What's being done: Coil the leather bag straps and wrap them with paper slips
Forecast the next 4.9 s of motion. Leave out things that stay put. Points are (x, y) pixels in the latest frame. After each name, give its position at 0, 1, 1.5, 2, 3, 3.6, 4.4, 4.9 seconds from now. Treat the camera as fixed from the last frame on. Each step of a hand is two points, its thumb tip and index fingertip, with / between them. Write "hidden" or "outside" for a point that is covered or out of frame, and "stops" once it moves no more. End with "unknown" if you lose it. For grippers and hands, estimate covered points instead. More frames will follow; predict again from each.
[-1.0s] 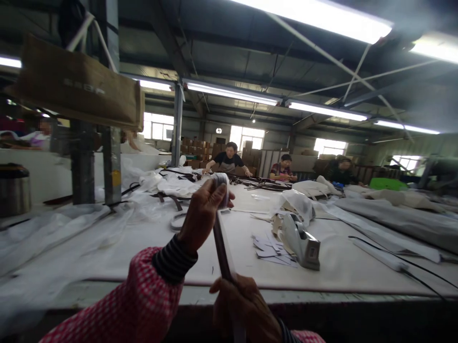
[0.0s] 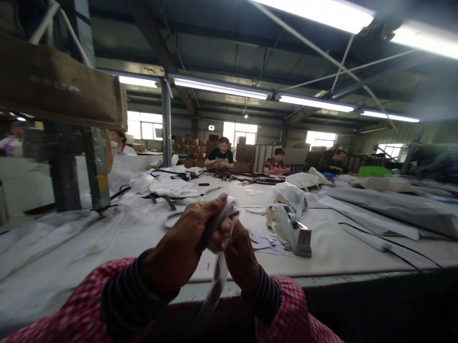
leather strap in translucent sleeve: (224, 217) (221, 246) (208, 256) (207, 235) (204, 252) (204, 241) (216, 230) (216, 231)
left hand: (231, 196)/(237, 216) (228, 261)/(218, 258) (208, 237)/(207, 257) (201, 215)/(206, 235) (201, 263)/(201, 262) (204, 251)/(206, 249) (220, 229)/(215, 236) (214, 221)/(216, 221)
right hand: (217, 227)/(215, 224) (231, 242)/(231, 242) (225, 228)/(230, 255) (210, 233)/(204, 238) (212, 271)/(204, 250) (205, 253)/(206, 246) (258, 228)/(259, 226) unknown

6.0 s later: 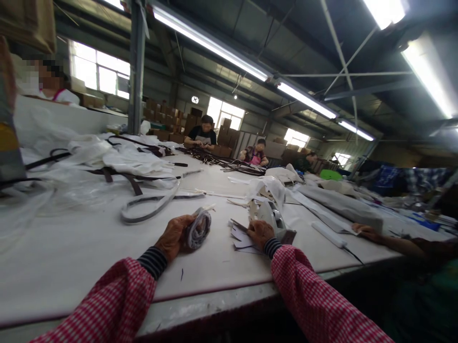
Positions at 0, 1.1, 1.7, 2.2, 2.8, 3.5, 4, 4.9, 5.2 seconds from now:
leather strap in translucent sleeve: (198, 230) (200, 227) (205, 227) (207, 223) (209, 236) (203, 234) stops
white paper slip: (240, 227) (209, 231) (200, 216) (204, 226) (209, 239) (204, 231) (205, 230) (204, 233) (204, 240)
left hand: (200, 217)/(199, 221) (202, 214)/(201, 220) (205, 217)/(203, 224) (210, 226)/(206, 229) (210, 239)/(210, 242) (208, 246)/(207, 228) (207, 245)/(210, 243) (207, 238)/(202, 242) (206, 241)/(203, 242)
right hand: (249, 229)/(250, 232) (214, 236)/(216, 242) (208, 226)/(208, 233) (215, 240)/(209, 243) (210, 244)/(208, 247) (206, 240)/(208, 240) (208, 236)/(207, 238) (208, 238)/(207, 240) (211, 253)/(203, 243)

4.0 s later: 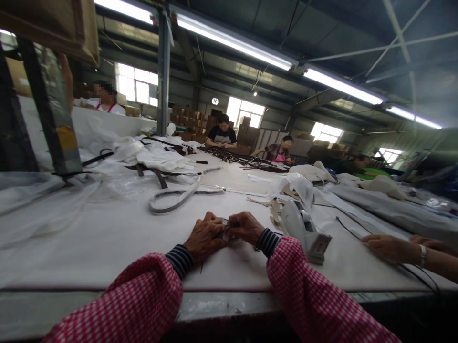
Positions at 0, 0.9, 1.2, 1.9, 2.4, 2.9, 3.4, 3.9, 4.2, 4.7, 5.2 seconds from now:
leather strap in translucent sleeve: (224, 230) (224, 227) (225, 229) (225, 228) (225, 228) (219, 220) (220, 217) (220, 213) (222, 215) (223, 214) (220, 225)
white paper slip: (225, 226) (224, 229) (223, 236) (225, 235) (226, 233) (221, 222) (221, 218) (220, 214) (222, 216) (222, 215) (220, 223)
piece of clear tape: hidden hidden hidden hidden hidden hidden hidden (325, 252) (239, 222) (225, 217) hidden
left hand: (226, 242)/(229, 240) (226, 234)/(221, 238) (226, 236)/(222, 238) (226, 241)/(225, 239) (227, 237)/(223, 237) (221, 227)/(218, 228) (223, 222)/(219, 225) (220, 215)/(216, 222) (222, 219)/(217, 224) stops
right hand: (228, 232)/(226, 234) (227, 234)/(226, 236) (231, 250)/(222, 238) (231, 260)/(224, 237) (332, 230)/(332, 236) (327, 229)/(330, 233) (328, 242)/(334, 250) (321, 249)/(326, 255) (237, 221)/(243, 231) (224, 215)/(230, 225) (225, 213)/(230, 227)

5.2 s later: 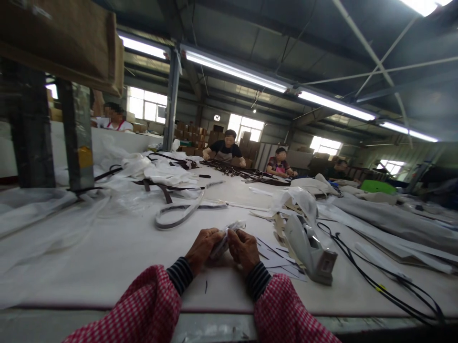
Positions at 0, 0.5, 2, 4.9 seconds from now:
leather strap in translucent sleeve: (182, 212) (182, 212) (182, 212) outside
left hand: (226, 231)/(221, 243) (225, 231)/(218, 242) (123, 257)/(123, 243) outside
right hand: (229, 228)/(234, 243) (232, 237)/(225, 231) (222, 262)/(222, 260) unknown

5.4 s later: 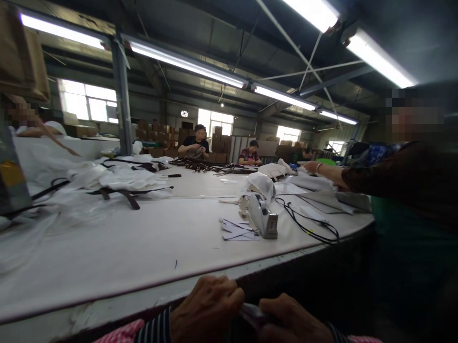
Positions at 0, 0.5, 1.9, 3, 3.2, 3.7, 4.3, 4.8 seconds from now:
leather strap in translucent sleeve: (252, 313) (246, 261) (229, 271) (231, 284) (224, 286) (209, 275) (220, 255) (213, 265)
right hand: (260, 329)/(265, 330) (261, 240)/(252, 236) (247, 265)/(243, 270) (250, 257)/(242, 258) (244, 258)/(237, 258) (229, 289)/(232, 293) (245, 239)/(242, 241) (236, 256)/(236, 259)

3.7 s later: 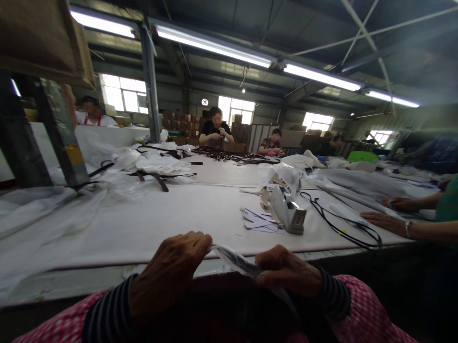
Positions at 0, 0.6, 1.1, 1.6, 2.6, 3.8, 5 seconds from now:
leather strap in translucent sleeve: (236, 261) (246, 243) (239, 252) (255, 239) (266, 285) (256, 264) (233, 215)
left hand: (206, 252)/(205, 263) (227, 235)/(245, 273) (234, 249)/(232, 275) (252, 231)/(258, 253) (249, 307)/(254, 297) (256, 266)/(250, 274) (240, 236)/(239, 236)
right hand: (257, 278)/(258, 282) (273, 232)/(269, 233) (261, 247)/(260, 249) (266, 245)/(261, 253) (284, 283)/(279, 276) (273, 276)/(268, 269) (255, 245)/(249, 268)

